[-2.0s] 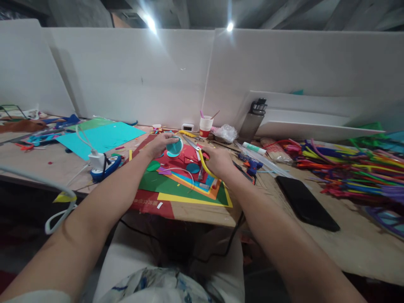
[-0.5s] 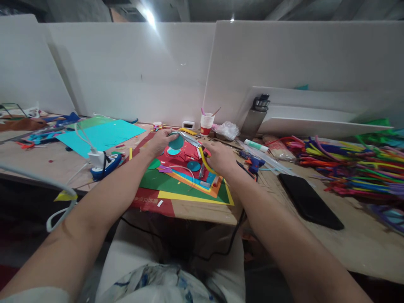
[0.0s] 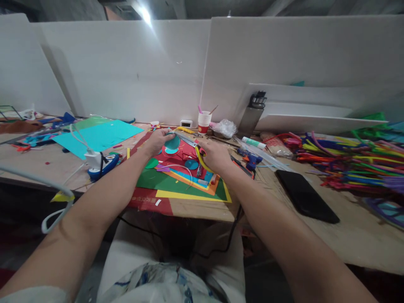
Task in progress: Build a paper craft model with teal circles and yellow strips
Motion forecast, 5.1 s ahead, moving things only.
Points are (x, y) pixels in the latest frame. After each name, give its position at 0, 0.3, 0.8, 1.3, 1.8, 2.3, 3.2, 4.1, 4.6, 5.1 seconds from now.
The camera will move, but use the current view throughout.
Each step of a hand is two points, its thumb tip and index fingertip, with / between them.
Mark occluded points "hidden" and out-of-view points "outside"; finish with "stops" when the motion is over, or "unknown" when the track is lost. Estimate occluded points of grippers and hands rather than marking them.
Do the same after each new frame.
scissors with yellow and red handles: (196, 147) (196, 147) (199, 146) (200, 138) (203, 137) (200, 138) (201, 138) (203, 136) (211, 128) (197, 144)
round teal paper dish with rim: (172, 142) (171, 143) (170, 142) (181, 145) (189, 146) (191, 148) (192, 148) (193, 152) (182, 137) (178, 137)
left hand: (177, 135)/(176, 138) (176, 137)/(175, 139) (176, 137)/(174, 137) (187, 136)/(186, 137) (188, 134)/(186, 132) (193, 141)/(192, 138) (188, 131)/(188, 141) (190, 134)/(196, 154) (180, 127)/(192, 126) (171, 127)/(182, 126)
right hand: (203, 152)/(198, 146) (204, 153)/(198, 147) (204, 152)/(200, 146) (190, 144)/(193, 139) (193, 146)/(197, 136) (200, 151)/(196, 135) (198, 149)/(197, 136) (200, 146)/(200, 133) (202, 135)/(204, 126) (188, 152)/(190, 147)

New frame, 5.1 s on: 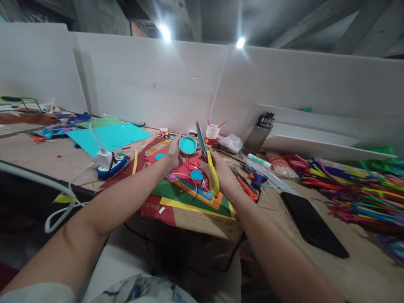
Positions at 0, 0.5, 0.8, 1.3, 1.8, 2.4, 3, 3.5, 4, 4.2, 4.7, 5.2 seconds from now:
scissors with yellow and red handles: (207, 155) (204, 159) stops
right hand: (198, 162)/(199, 157) (195, 165)/(197, 167) (194, 165)/(195, 167) (193, 166)/(196, 168) (193, 164)/(195, 167) (194, 164)/(195, 167) (193, 165)/(198, 168) (193, 164)/(195, 166) stops

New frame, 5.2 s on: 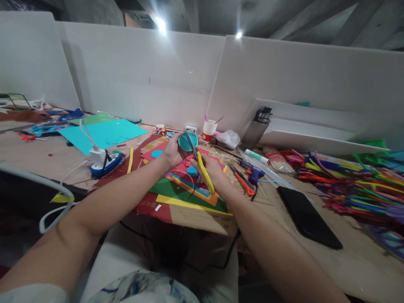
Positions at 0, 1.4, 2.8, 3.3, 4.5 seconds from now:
left hand: (183, 132)/(194, 130) (183, 131)/(196, 130) (181, 130)/(196, 127) (177, 126)/(194, 128) (175, 125)/(193, 123)

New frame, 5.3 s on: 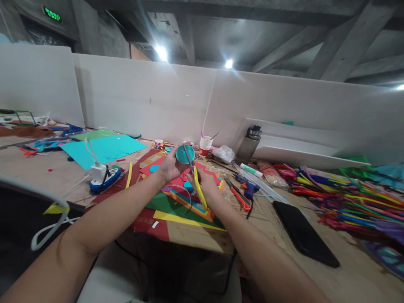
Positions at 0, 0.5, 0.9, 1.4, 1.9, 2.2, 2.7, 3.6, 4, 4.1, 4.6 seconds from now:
right hand: (188, 175)/(189, 177) (187, 174)/(189, 176) (188, 175)/(190, 177) (186, 177)/(190, 182) (186, 177)/(194, 186) (187, 176)/(194, 185) (187, 176)/(194, 185) (187, 177)/(194, 184) (188, 177)/(193, 183) (187, 177)/(192, 182) (190, 174)/(196, 190)

